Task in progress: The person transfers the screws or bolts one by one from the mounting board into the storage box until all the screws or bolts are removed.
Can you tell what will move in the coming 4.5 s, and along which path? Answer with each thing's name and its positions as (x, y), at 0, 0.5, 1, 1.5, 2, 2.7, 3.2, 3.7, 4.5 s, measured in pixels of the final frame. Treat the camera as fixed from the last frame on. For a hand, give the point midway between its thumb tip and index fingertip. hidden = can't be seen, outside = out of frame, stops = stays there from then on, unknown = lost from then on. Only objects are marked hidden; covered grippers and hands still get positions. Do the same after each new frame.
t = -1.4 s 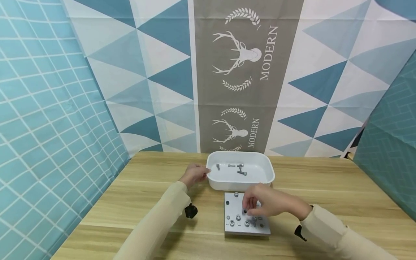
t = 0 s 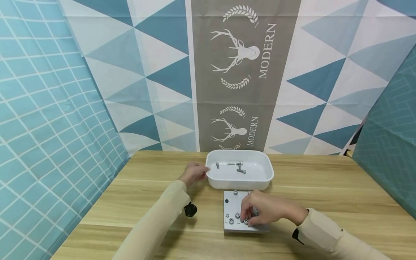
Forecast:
silver socket-head bolt: (246, 222) (245, 222) (246, 220) (246, 217) (245, 208) (246, 194) (246, 182) (246, 178) (241, 174)
right hand: (242, 226) (241, 225) (242, 223) (243, 219) (243, 209) (243, 195) (243, 182) (243, 177) (238, 174)

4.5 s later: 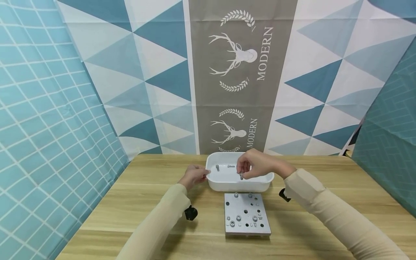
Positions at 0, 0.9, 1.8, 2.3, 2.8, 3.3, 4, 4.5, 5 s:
silver socket-head bolt: (241, 176) (239, 169) (235, 164) (232, 161) (234, 162) (227, 167) stops
right hand: (238, 176) (236, 170) (232, 163) (230, 160) (232, 162) (234, 161) (241, 169) (241, 178) (236, 194)

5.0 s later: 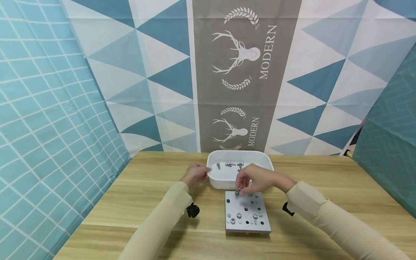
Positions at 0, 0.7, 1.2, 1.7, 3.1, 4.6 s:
black socket-head bolt: (228, 201) (228, 201) (228, 201) (228, 201) (228, 200) (230, 188)
right hand: (237, 193) (229, 205) (225, 206) (225, 205) (225, 201) (227, 189)

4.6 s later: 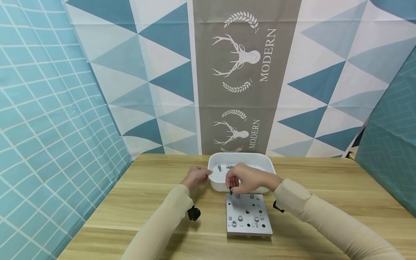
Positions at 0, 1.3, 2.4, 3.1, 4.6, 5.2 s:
black socket-head bolt: (231, 191) (232, 171) (228, 160) (243, 175) stops
right hand: (227, 191) (229, 170) (226, 157) (229, 159) (237, 183) (233, 205)

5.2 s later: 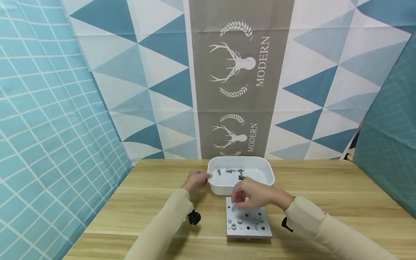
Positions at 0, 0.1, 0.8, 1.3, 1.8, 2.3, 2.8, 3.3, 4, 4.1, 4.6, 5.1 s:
silver socket-head bolt: (233, 226) (233, 226) (233, 226) (233, 226) (233, 225) (233, 226) (233, 225) (234, 224) (237, 207) (237, 204) (240, 189) (242, 181)
right hand: (231, 207) (230, 211) (228, 229) (228, 231) (229, 230) (229, 230) (230, 227) (230, 225) (234, 208) (235, 205) (238, 189) (240, 181)

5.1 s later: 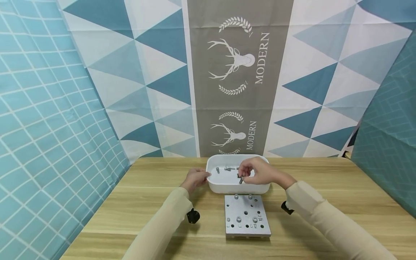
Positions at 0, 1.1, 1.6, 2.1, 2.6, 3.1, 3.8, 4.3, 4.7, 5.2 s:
silver socket-head bolt: (241, 180) (237, 161) (232, 157) (231, 156) (231, 158) (226, 168) stops
right hand: (239, 179) (236, 160) (231, 157) (231, 155) (229, 158) (231, 158) (232, 163) (232, 178) (226, 201) (225, 221)

